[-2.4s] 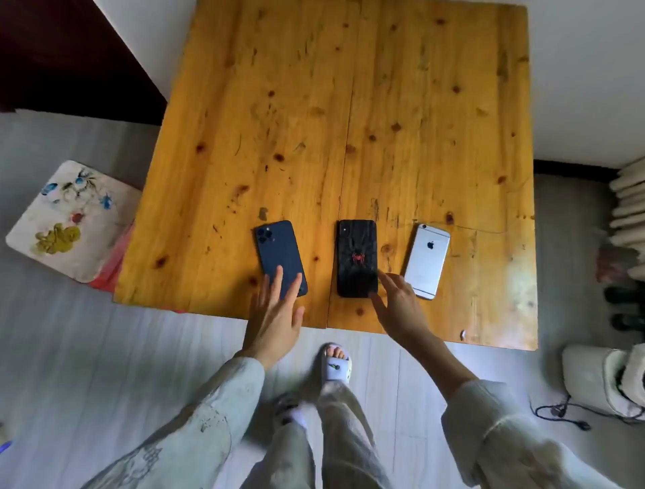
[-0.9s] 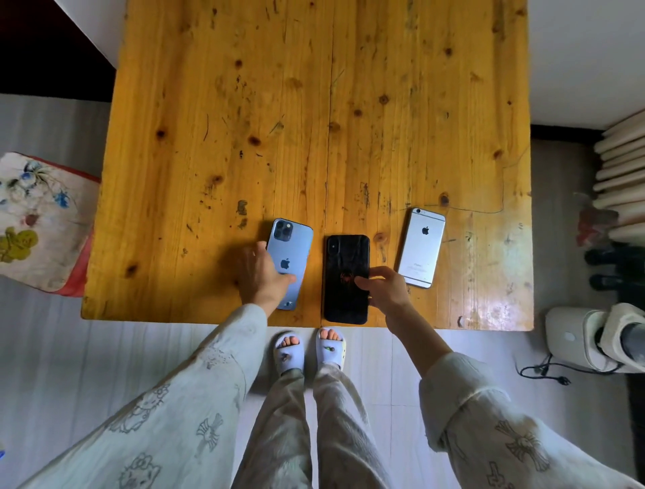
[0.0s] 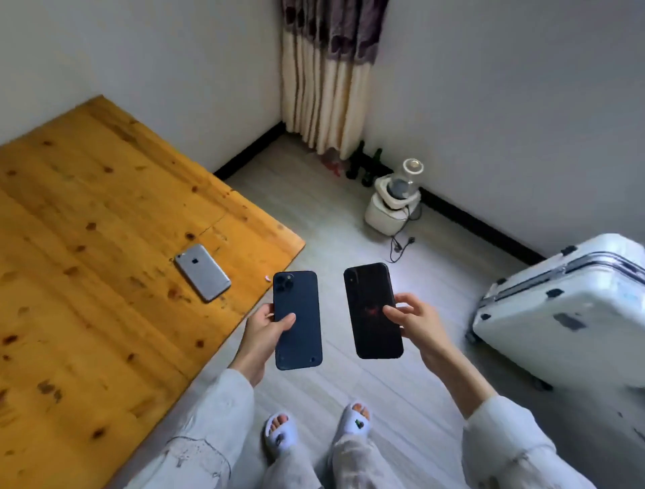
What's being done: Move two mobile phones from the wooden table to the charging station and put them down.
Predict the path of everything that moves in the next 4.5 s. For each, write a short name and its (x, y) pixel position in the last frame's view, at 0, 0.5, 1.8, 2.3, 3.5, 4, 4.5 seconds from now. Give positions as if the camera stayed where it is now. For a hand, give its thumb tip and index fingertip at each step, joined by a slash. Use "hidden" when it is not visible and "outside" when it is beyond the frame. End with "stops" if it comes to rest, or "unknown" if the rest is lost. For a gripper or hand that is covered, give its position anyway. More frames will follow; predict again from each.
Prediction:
blue iPhone: (297, 320) outside outside hidden outside outside outside
black phone with spider case: (373, 311) outside hidden hidden hidden outside outside
left hand: (294, 314)/(292, 305) outside outside unknown
right hand: (385, 310)/(383, 305) outside unknown

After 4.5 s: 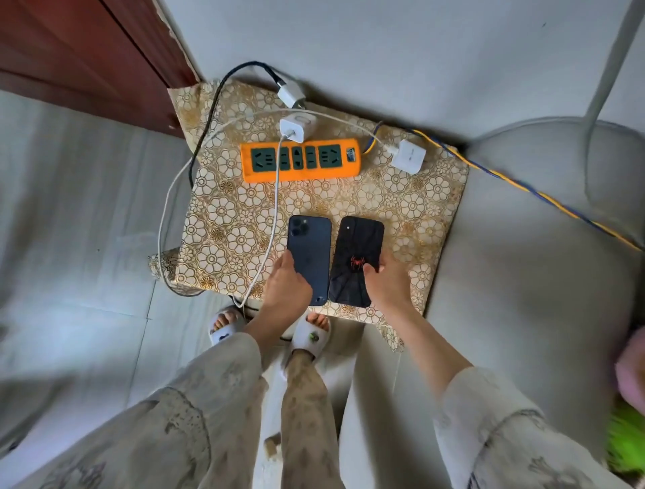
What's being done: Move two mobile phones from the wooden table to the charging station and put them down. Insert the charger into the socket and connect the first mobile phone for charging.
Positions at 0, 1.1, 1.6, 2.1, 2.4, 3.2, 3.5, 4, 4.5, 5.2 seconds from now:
small white charger plug: (291, 95) (285, 96) (257, 120) (271, 141) (273, 146) (270, 156) (271, 155) (269, 155) stops
black braided charging cable: (205, 131) (208, 139) (182, 135) (216, 158) (220, 158) (206, 170) (213, 173) (212, 174) (223, 178) (202, 198)
left hand: (297, 275)/(292, 251) (260, 262)/(223, 195) (258, 261)/(224, 194) (258, 262)/(222, 195) (257, 263)/(221, 195) (258, 261)/(220, 195) (258, 260)/(222, 195) (197, 211)/(189, 184) (201, 201)/(200, 177) (166, 159)/(162, 164)
right hand: (368, 263)/(366, 255) (281, 97)/(294, 78) (245, 128)/(250, 108) (269, 157)/(259, 124) (272, 161)/(268, 128) (271, 164)/(268, 142) (274, 164)/(270, 144) (275, 164)/(266, 137) (277, 161)/(263, 136) (143, 250)/(148, 237)

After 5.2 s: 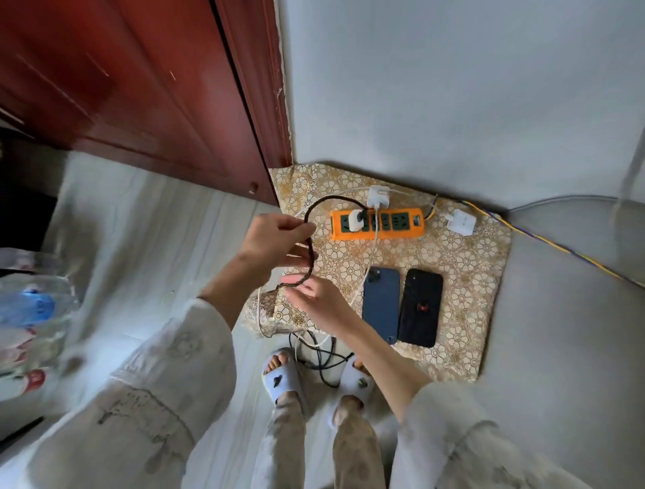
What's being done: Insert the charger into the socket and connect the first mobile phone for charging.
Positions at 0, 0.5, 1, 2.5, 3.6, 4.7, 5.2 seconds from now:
black braided charging cable: (310, 252) (307, 279) (363, 318) hidden hidden hidden hidden
left hand: (314, 228)/(313, 231) (278, 320)/(301, 300) (360, 252)/(398, 296) unknown
right hand: (285, 290)/(280, 280) (326, 255)/(312, 263) (388, 388)/(358, 326) unknown

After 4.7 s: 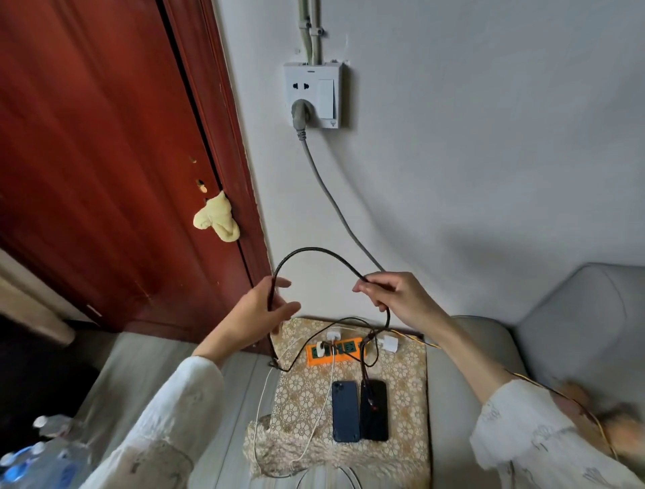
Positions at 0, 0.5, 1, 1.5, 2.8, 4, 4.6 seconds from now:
black braided charging cable: (317, 249) (309, 295) (332, 323) (301, 316) (324, 345) (282, 378) (263, 394)
left hand: (298, 303)/(291, 286) (206, 273)/(223, 297) (312, 320)/(294, 342) (262, 306)/(267, 334) (319, 310)/(325, 315) (284, 375)/(297, 379) (278, 427)/(285, 437)
right hand: (359, 281)/(350, 289) (392, 314)/(391, 328) (353, 331)/(357, 348) (353, 341)/(351, 353) (324, 352)/(316, 353) (310, 406)/(307, 412) (336, 405)/(354, 404)

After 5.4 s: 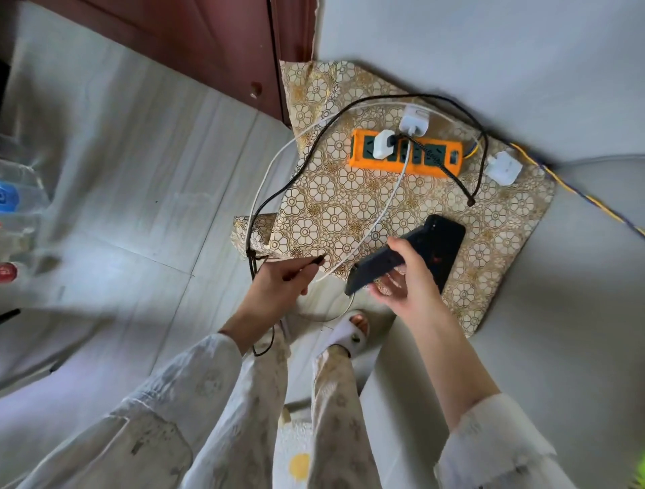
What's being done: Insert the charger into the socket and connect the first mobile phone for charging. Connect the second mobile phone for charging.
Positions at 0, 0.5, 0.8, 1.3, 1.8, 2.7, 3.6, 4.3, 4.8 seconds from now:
blue iPhone: (385, 262) (361, 251) (365, 249) (367, 242) (364, 243) (329, 228) stops
black braided charging cable: (272, 198) (272, 199) (272, 197) (275, 196) (274, 194) (268, 198) (313, 160) (285, 142) (286, 145)
white charging cable: (373, 227) (373, 227) (373, 227) (373, 227) (373, 227) (373, 227) (373, 227) (378, 219) (387, 233)
left hand: (311, 265)/(320, 254) (316, 269)/(325, 256) (314, 266)/(324, 257) (311, 259)/(322, 252) (308, 254)/(319, 250) (285, 266)/(293, 257) (281, 194)/(280, 178) (255, 156)/(256, 127) (307, 205)/(331, 160)
right hand: (383, 241)/(381, 257) (368, 225)/(356, 246) (371, 225)/(361, 244) (372, 219)/(366, 235) (368, 220)/(364, 236) (315, 210)/(329, 220) (367, 164)/(371, 162) (409, 172)/(410, 170) (426, 128)/(429, 129)

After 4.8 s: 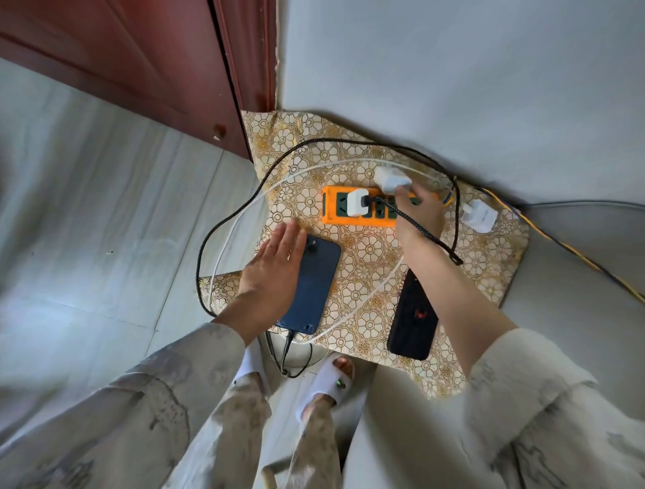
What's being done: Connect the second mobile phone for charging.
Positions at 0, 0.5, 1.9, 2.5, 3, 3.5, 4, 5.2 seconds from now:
large white charger plug: (391, 179) (403, 199) (383, 203) stops
white charging cable: (368, 297) (382, 303) (390, 300) (379, 317) (397, 414) hidden hidden hidden
left hand: (279, 268)/(302, 219) (274, 267)/(303, 218) (277, 267)/(301, 217) (277, 324)/(294, 282) (337, 435)/(339, 431) unknown
right hand: (401, 184)/(403, 182) (428, 205)/(417, 199) (384, 213)/(388, 184) (360, 303)/(352, 304) (413, 377)/(391, 377) outside unknown

